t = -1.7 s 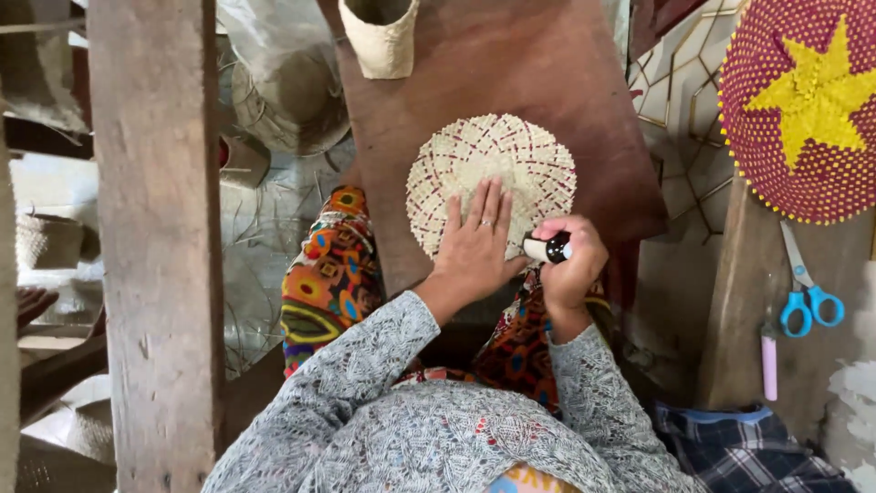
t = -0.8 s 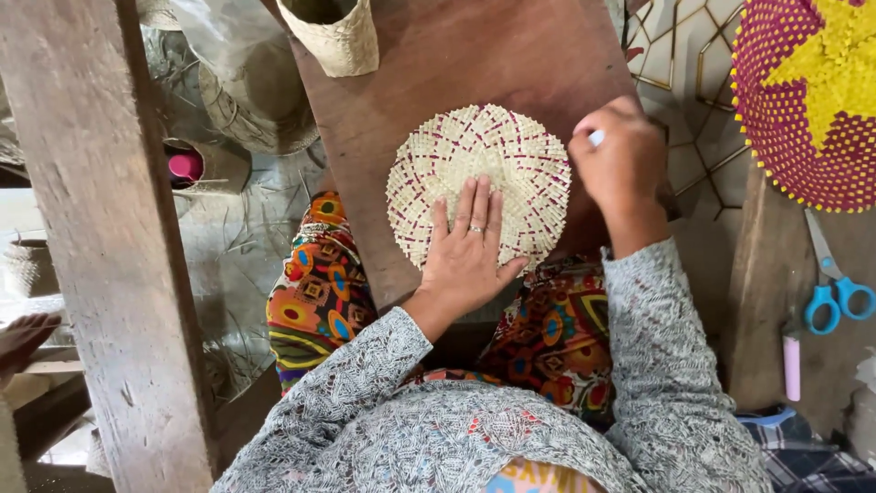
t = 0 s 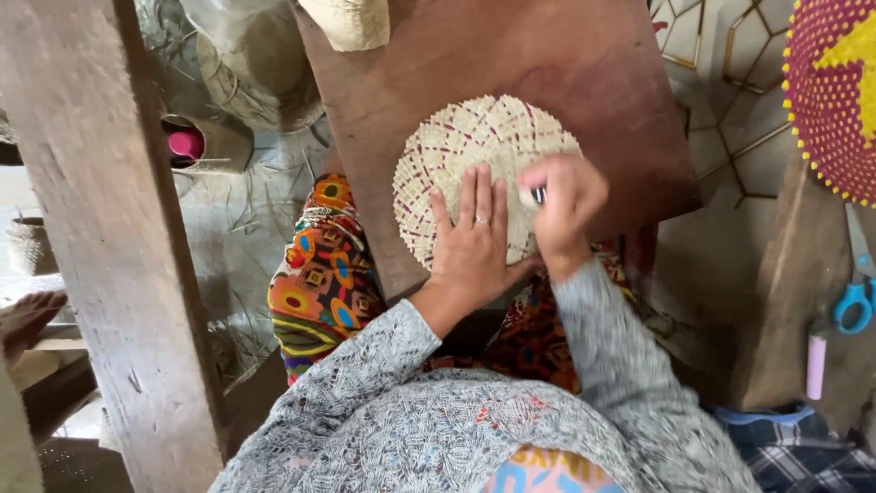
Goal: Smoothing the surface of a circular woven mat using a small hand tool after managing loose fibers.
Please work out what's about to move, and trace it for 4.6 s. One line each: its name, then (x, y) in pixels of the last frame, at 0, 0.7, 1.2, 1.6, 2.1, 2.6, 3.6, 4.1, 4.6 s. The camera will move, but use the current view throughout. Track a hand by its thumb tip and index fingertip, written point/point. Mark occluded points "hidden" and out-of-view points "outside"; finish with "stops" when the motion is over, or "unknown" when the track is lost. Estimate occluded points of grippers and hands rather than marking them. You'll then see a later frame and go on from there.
round cream and purple woven mat: (487, 185) (483, 151) (482, 154) (475, 154) (458, 179) (460, 177) (447, 191) (450, 199) (451, 200)
small dark bottle with white label: (535, 196) (526, 213) (535, 192) (522, 115) (510, 223) (513, 223) (501, 206) (470, 163) (462, 158)
left hand: (539, 268)/(501, 186) (532, 272)/(507, 199) (519, 258)/(510, 198) (518, 274)/(508, 201) (518, 241)/(485, 170) (520, 239)/(486, 170) (476, 244)/(451, 199) (513, 293)/(470, 214) (509, 302)/(473, 218)
right hand: (553, 158)/(523, 185) (546, 179)/(516, 201) (556, 146)/(531, 175) (531, 74)/(519, 102) (524, 185)/(502, 206) (521, 182)/(503, 205) (510, 171)/(495, 192) (479, 132)/(464, 157) (463, 125)/(459, 157)

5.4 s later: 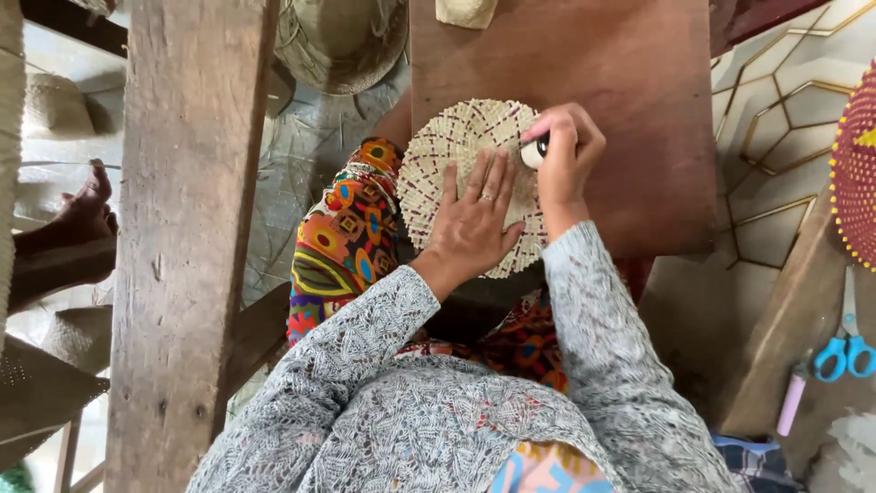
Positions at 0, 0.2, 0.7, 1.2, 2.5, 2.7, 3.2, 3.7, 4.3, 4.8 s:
round cream and purple woven mat: (483, 188) (484, 187) (481, 169) (476, 166) (480, 171) (480, 170) (479, 167) (484, 169) (487, 168) (500, 172)
small dark bottle with white label: (537, 151) (537, 186) (544, 200) (546, 171) (540, 182) (536, 189) (541, 172) (543, 191) (545, 194) (575, 219)
left hand: (526, 226)/(513, 166) (526, 228)/(513, 168) (523, 214)/(515, 156) (532, 231)/(529, 156) (531, 236)/(527, 160) (533, 235)/(527, 158) (532, 235)/(526, 156) (536, 234)/(527, 146) (533, 238)/(529, 147) (532, 262)/(551, 172)
right hand: (554, 119)/(533, 143) (550, 151)/(530, 174) (563, 170)/(540, 189) (563, 138)/(543, 163) (551, 151)/(531, 176) (546, 157)/(529, 180) (552, 147)/(532, 172) (545, 158)/(530, 185) (552, 168)/(535, 192) (615, 194)/(578, 206)

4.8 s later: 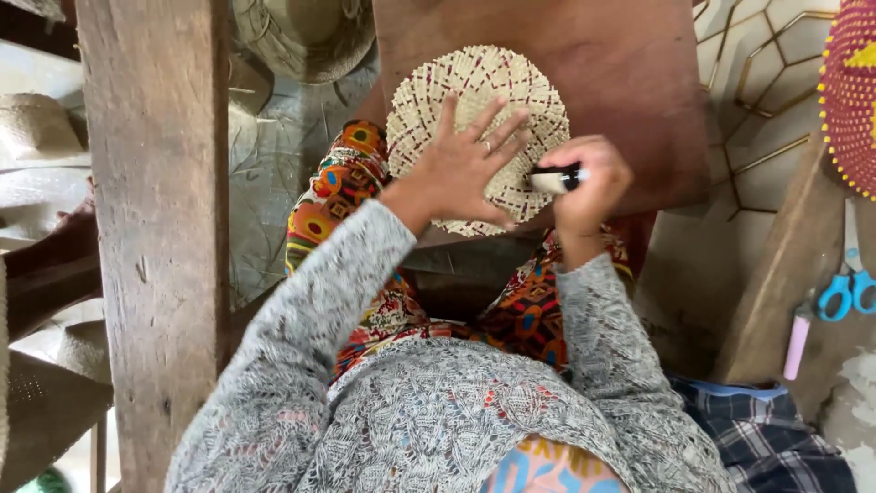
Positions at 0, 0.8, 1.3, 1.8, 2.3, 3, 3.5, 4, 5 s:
round cream and purple woven mat: (478, 140) (481, 140) (479, 138) (480, 140) (481, 138) (499, 145) stops
small dark bottle with white label: (557, 178) (515, 168) (519, 202) (517, 189) (505, 182) (505, 205) (501, 187) (500, 180) (494, 211)
left hand: (519, 229)/(531, 134) (519, 228)/(517, 121) (520, 230)/(522, 117) (518, 234)/(525, 122) (514, 236)/(530, 132) (510, 227)/(507, 141) (506, 227)/(499, 139) (508, 229)/(501, 138) (511, 223)/(501, 130)
right hand: (595, 147)/(559, 165) (517, 138)/(503, 166) (519, 165)/(503, 189) (519, 162)/(505, 185) (508, 154)/(496, 177) (518, 170)/(497, 193) (507, 159)/(491, 186) (508, 154)/(491, 175) (505, 167)/(489, 194)

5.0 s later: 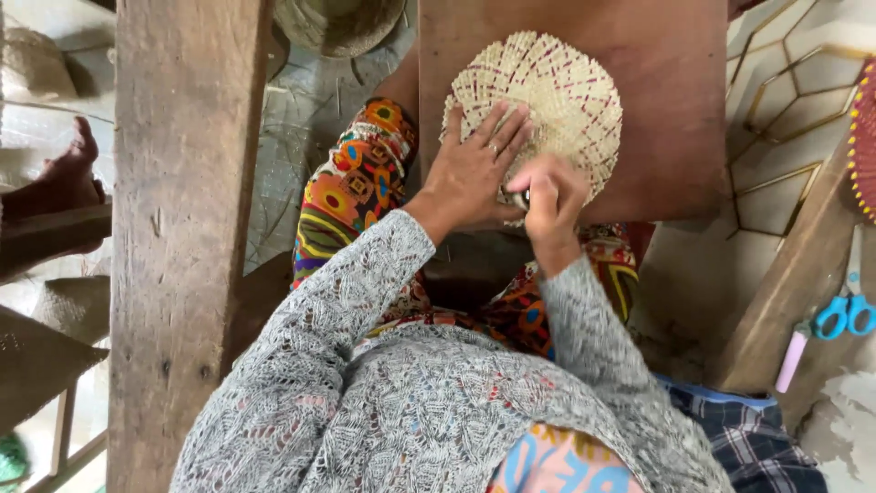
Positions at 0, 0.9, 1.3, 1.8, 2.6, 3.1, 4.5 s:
round cream and purple woven mat: (532, 127) (529, 120) (524, 121) (529, 118) (522, 109) (523, 124) (528, 128)
small dark bottle with white label: (524, 197) (538, 145) (570, 117) (517, 167) (581, 110) (561, 139) (567, 156)
left hand: (533, 213)/(534, 119) (497, 211)/(508, 174) (505, 225)/(510, 178) (502, 204)/(513, 175) (520, 188)/(492, 146) (544, 214)/(539, 120) (559, 199)/(550, 105)
right hand: (541, 153)/(520, 180) (553, 117)/(530, 140) (596, 84)/(564, 108) (539, 126)/(516, 149) (606, 80)/(572, 102) (575, 109)/(551, 138) (585, 125)/(558, 150)

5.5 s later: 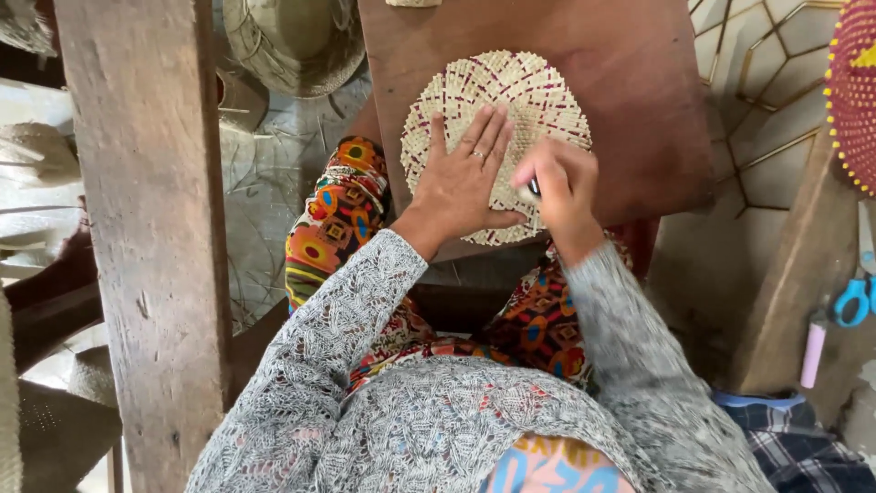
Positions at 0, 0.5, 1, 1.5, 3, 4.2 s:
small dark bottle with white label: (532, 188) (531, 165) (503, 179) (516, 146) (525, 183) (553, 130)
left hand: (527, 223)/(511, 126) (500, 227)/(508, 140) (511, 225)/(508, 132) (515, 226)/(506, 132) (523, 226)/(511, 143) (532, 219)/(516, 137)
right hand: (534, 148)/(515, 180) (539, 128)/(515, 157) (508, 154)/(493, 177) (516, 114)/(500, 147) (542, 148)/(519, 170) (566, 100)/(545, 127)

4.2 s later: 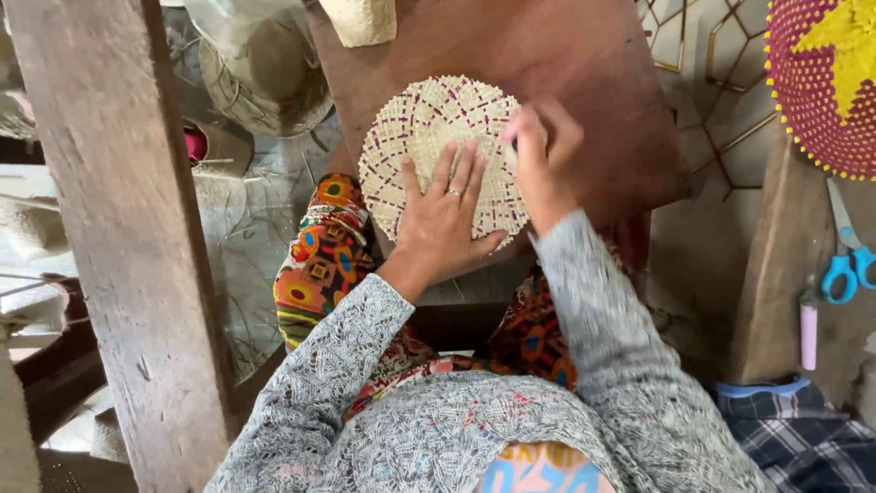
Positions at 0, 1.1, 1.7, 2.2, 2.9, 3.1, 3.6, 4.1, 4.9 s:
round cream and purple woven mat: (449, 166) (454, 188) (457, 187) (457, 191) (459, 191) (459, 188) (453, 189) (457, 185) (462, 188)
small dark bottle with white label: (513, 148) (497, 199) (488, 146) (518, 184) (518, 183) (516, 182) (514, 188) (518, 185) (588, 161)
left hand: (509, 234)/(483, 157) (494, 239)/(468, 172) (493, 238)/(467, 168) (452, 162)/(459, 135) (453, 137)/(463, 143) (463, 153)/(478, 157) (333, 160)/(348, 161) (491, 156)/(480, 150) (487, 160)/(483, 139)
right hand: (520, 119)/(506, 146) (498, 169)/(491, 193) (493, 116)/(487, 147) (552, 154)/(517, 178) (547, 161)/(515, 176) (544, 162)/(512, 176) (544, 166)/(515, 184) (543, 162)/(514, 176) (620, 132)/(583, 146)

